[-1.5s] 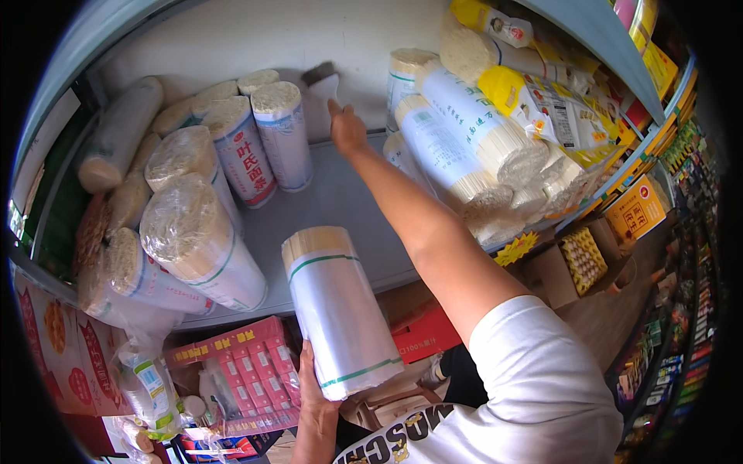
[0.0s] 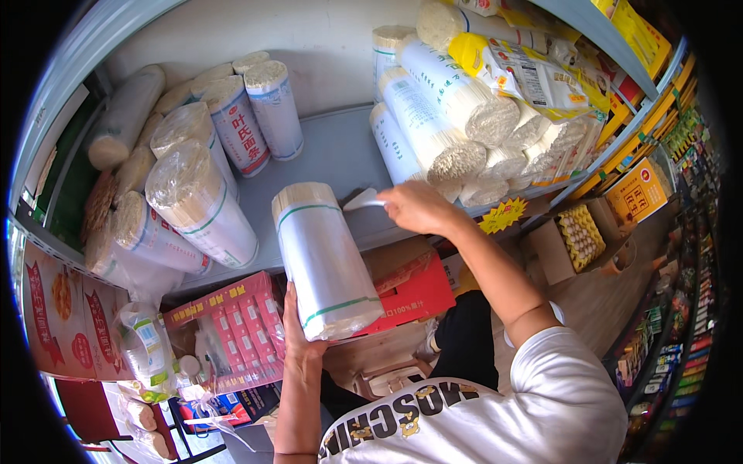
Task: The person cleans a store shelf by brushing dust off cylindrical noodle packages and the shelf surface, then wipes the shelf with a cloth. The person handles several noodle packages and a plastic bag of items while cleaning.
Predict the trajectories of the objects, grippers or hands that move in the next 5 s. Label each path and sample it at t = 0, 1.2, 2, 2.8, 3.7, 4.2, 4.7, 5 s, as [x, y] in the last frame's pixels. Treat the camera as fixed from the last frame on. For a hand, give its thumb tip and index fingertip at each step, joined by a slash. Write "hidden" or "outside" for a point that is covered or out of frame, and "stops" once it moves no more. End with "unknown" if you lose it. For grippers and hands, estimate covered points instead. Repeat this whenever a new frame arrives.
white-handled dusting brush: [365, 200] [388, 228] [340, 122] [444, 280] [458, 293] stops
large green-striped noodle package: [324, 262] [325, 261] [325, 261] [323, 262] [355, 138] [349, 98] [335, 93] [337, 89]
left hand: [288, 281]/[310, 270] [281, 274]/[306, 260] [280, 267]/[302, 252] [275, 258]/[309, 248] [321, 123]/[350, 122] [321, 85]/[347, 98] [293, 86]/[316, 113] [331, 109]/[303, 107]
right hand: [388, 206]/[380, 200] [416, 255]/[404, 240] [347, 137]/[341, 136] [477, 292]/[465, 283] [468, 315]/[469, 302] stops

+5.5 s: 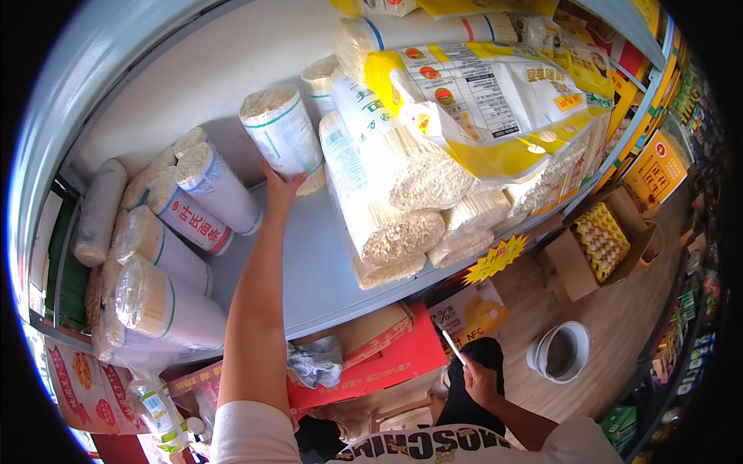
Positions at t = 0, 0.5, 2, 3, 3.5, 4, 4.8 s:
left hand: [307, 174]/[267, 153] [305, 157]/[268, 141] [240, 286]/[192, 275] [186, 281]/[133, 300] [189, 281]/[127, 309] [231, 163]/[176, 160] [228, 177]/[181, 178]

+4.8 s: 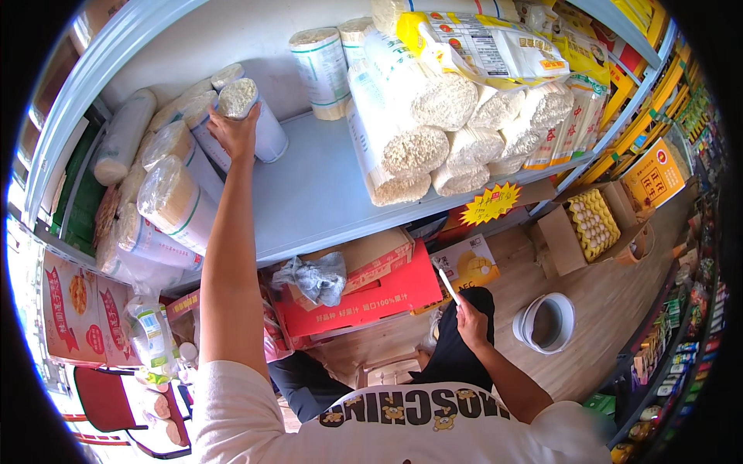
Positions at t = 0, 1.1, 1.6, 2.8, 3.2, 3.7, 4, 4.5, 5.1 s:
white-handled dusting brush: [448, 285] [449, 280] [386, 215] [458, 282] [460, 280] [464, 283] [460, 278] stops
slim blue-and-white noodle package: [254, 119] [275, 175] [322, 199] [276, 154] [278, 151] [272, 133] [289, 113] [264, 116] [292, 105]
left hand: [258, 108]/[213, 106] [293, 196]/[243, 172] [337, 221]/[267, 184] [289, 158]/[254, 143] [302, 168]/[266, 157] [295, 148]/[261, 141] [311, 125]/[277, 122] [285, 128]/[253, 124] [311, 118]/[281, 113]
right hand: [458, 308]/[458, 294] [463, 308]/[463, 294] [440, 277]/[429, 256] [471, 308]/[470, 293] stops

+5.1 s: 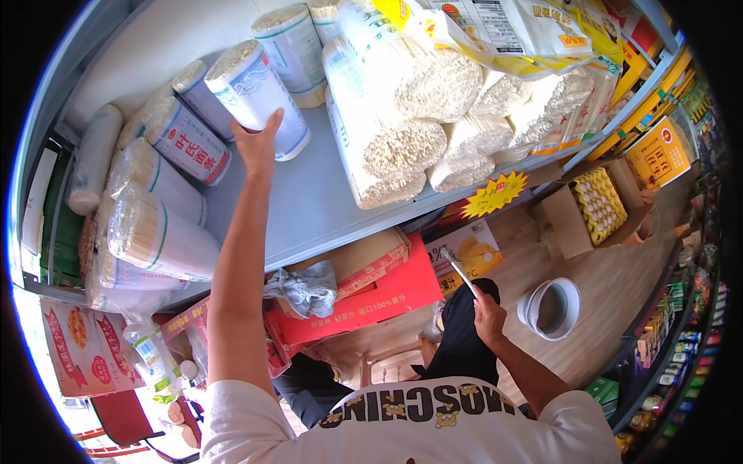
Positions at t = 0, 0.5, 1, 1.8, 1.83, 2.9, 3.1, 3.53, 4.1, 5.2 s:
white-handled dusting brush: [460, 271] [459, 272] [461, 275] [459, 273] [458, 273] [456, 271] [457, 273] [458, 270] [457, 270] [436, 351]
slim blue-and-white noodle package: [258, 100] [294, 84] [288, 90] [251, 79] stops
slim blue-and-white noodle package: [202, 99] [202, 99] [202, 99] [202, 99] [202, 99] [207, 100] [208, 103] [220, 113] [252, 200] [369, 319]
left hand: [282, 111]/[249, 109] [317, 99]/[281, 87] [310, 101]/[274, 96] [270, 85]/[239, 84] [272, 85]/[240, 84] [205, 93]/[198, 87] [216, 98]/[198, 85] [232, 130]/[203, 82] [274, 216]/[257, 178] [381, 281]/[378, 277]
right hand: [475, 302]/[475, 287] [474, 302]/[473, 286] [476, 302]/[474, 288] [475, 305]/[473, 289] [475, 305]/[473, 289] [473, 301]/[472, 286] [473, 301]/[472, 286] [472, 299]/[472, 285] [471, 296]/[471, 283] [471, 364]/[464, 353]

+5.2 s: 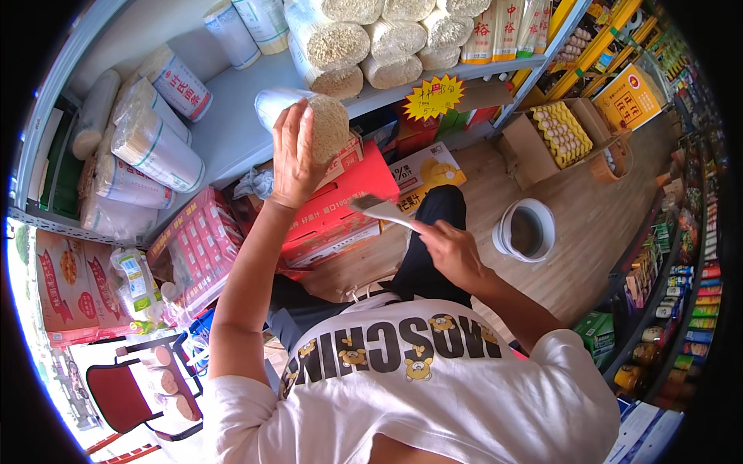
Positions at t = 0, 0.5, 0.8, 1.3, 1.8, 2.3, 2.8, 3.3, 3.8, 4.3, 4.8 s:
white-handled dusting brush: [387, 212] [384, 198] [383, 139] [369, 163] [365, 172] [255, 90] [214, 72] [246, 99] [259, 53] [273, 109] [251, 137]
slim blue-and-white noodle package: [302, 122] [311, 122] [311, 125] [311, 118] [234, 106] [195, 126] [196, 145] [196, 135] [194, 131] [193, 126] [197, 119]
left hand: [330, 151]/[313, 106] [339, 153]/[324, 107] [345, 154]/[325, 108] [337, 151]/[321, 108] [249, 110]/[198, 96] [196, 128]/[156, 130] [212, 150]/[157, 139] [210, 143]/[157, 132] [203, 139]/[155, 128] [195, 126]/[154, 123] [198, 109]/[158, 106]
right hand: [426, 232]/[413, 208] [428, 219]/[414, 196] [429, 197]/[417, 166] [424, 204]/[406, 177] [411, 194]/[399, 177] [279, 102]/[273, 93] [224, 78]/[225, 77] [262, 90]/[258, 93] [275, 47]/[271, 48] [294, 104]/[286, 107] [280, 125]/[270, 126]

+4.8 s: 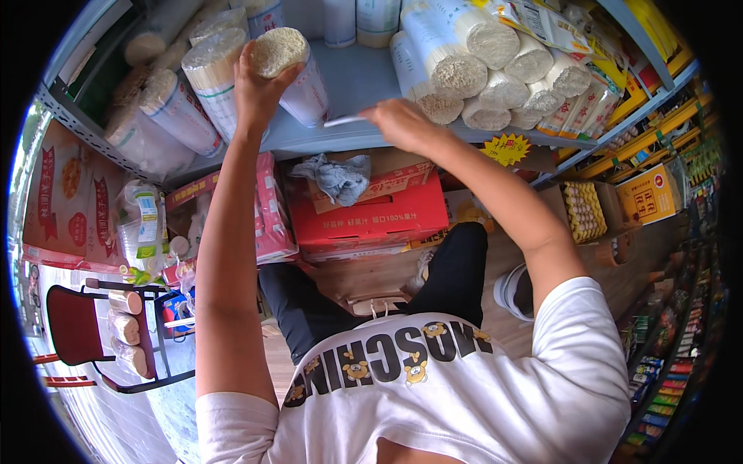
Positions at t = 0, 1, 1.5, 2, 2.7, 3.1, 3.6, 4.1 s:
white-handled dusting brush: [341, 121] [416, 150] [424, 169] [439, 223] [442, 219] stops
slim blue-and-white noodle package: [290, 77] [294, 75] [294, 74] [297, 69] [350, 24] stops
left hand: [302, 67]/[255, 43] [298, 62]/[249, 42] [311, 64]/[255, 45] [319, 77]/[281, 61] [363, 22]/[328, 6] [362, 28]/[319, 10] [361, 47]/[330, 26] [365, 45]/[322, 27]
right hand: [377, 123]/[365, 119] [447, 142]/[435, 140] [462, 191]/[451, 174] [460, 252]/[457, 237] stops

